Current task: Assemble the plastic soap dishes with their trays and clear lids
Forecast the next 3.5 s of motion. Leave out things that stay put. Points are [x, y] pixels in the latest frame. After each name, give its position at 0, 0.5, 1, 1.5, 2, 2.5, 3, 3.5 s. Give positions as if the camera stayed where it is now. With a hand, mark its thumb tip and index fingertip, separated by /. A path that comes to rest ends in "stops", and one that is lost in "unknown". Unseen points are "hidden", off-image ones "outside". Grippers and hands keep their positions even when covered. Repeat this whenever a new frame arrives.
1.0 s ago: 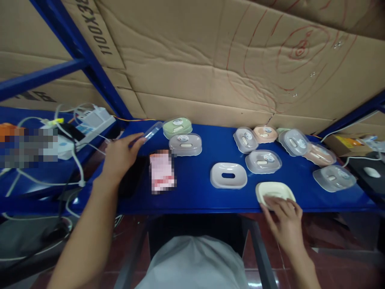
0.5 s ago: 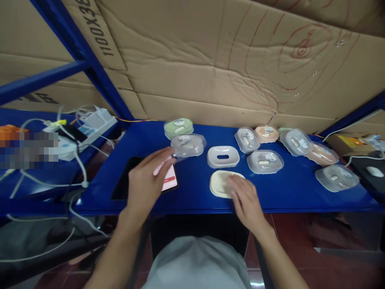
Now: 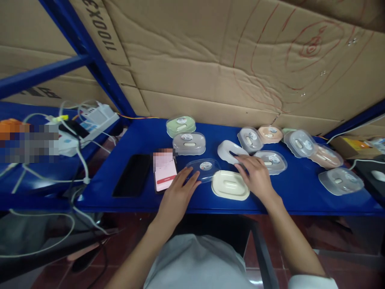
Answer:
clear plastic lid with sticker: [203, 169] [206, 163] [211, 162] [216, 179] [219, 181] [220, 181] [218, 135] [215, 131]
cream soap dish base: [230, 185] [230, 185] [230, 185] [216, 188] [218, 188] [219, 189] [218, 140] [216, 136]
white slotted soap tray: [233, 153] [232, 182] [224, 182] [217, 184] [219, 184] [220, 184] [218, 138] [215, 133]
left hand: [199, 182]/[200, 172] [202, 174]/[203, 162] [203, 170]/[204, 162] [207, 194]/[211, 186] [208, 196]/[213, 186] [208, 196]/[214, 184] [205, 193]/[209, 184] [205, 193]/[209, 187]
right hand: [237, 167]/[233, 161] [235, 201]/[230, 191] [231, 201]/[218, 190] [231, 201]/[231, 183] [232, 199]/[229, 183] [225, 198]/[227, 178] [219, 150]/[222, 134] [268, 170]/[277, 157]

